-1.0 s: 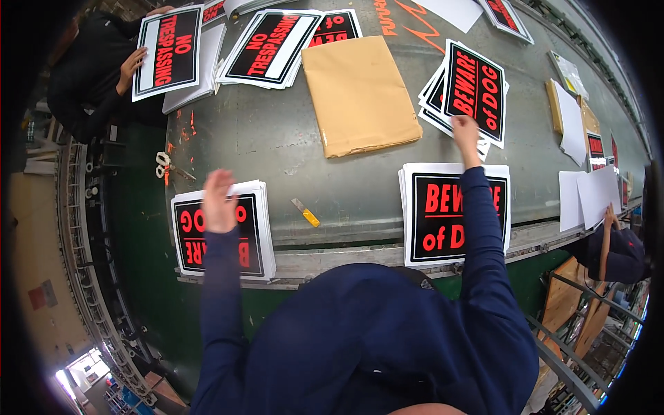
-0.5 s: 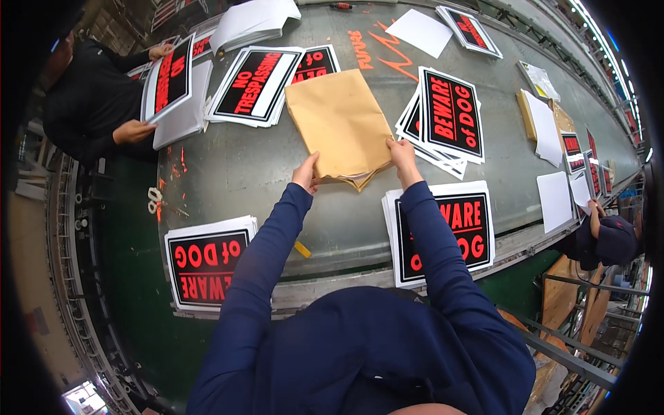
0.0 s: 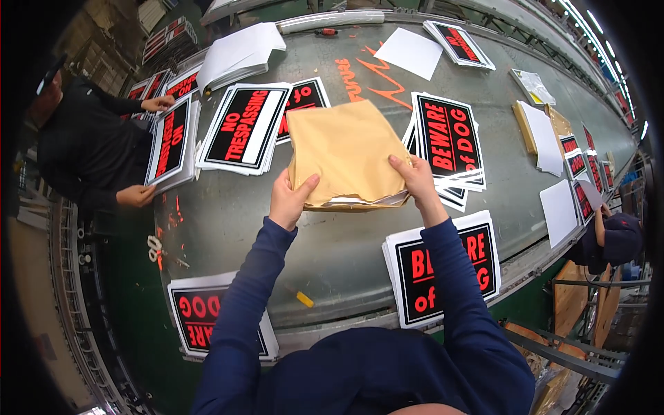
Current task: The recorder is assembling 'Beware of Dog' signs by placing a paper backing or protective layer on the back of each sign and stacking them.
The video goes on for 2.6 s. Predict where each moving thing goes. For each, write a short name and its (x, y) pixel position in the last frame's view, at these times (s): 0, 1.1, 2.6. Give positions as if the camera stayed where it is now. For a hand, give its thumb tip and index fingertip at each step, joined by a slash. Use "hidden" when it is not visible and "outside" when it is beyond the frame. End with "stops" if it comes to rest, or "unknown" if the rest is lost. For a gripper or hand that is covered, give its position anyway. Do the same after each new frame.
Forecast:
brown paper package: (348, 156) (321, 78) (321, 78)
bunch of 'Beware of Dog' signs: (304, 104) (304, 104) (421, 62)
left hand: (318, 177)/(313, 165) (319, 188)/(307, 177) (322, 188)/(313, 179)
right hand: (391, 158)/(388, 160) (337, 113)/(338, 120) (502, 80)/(496, 81)

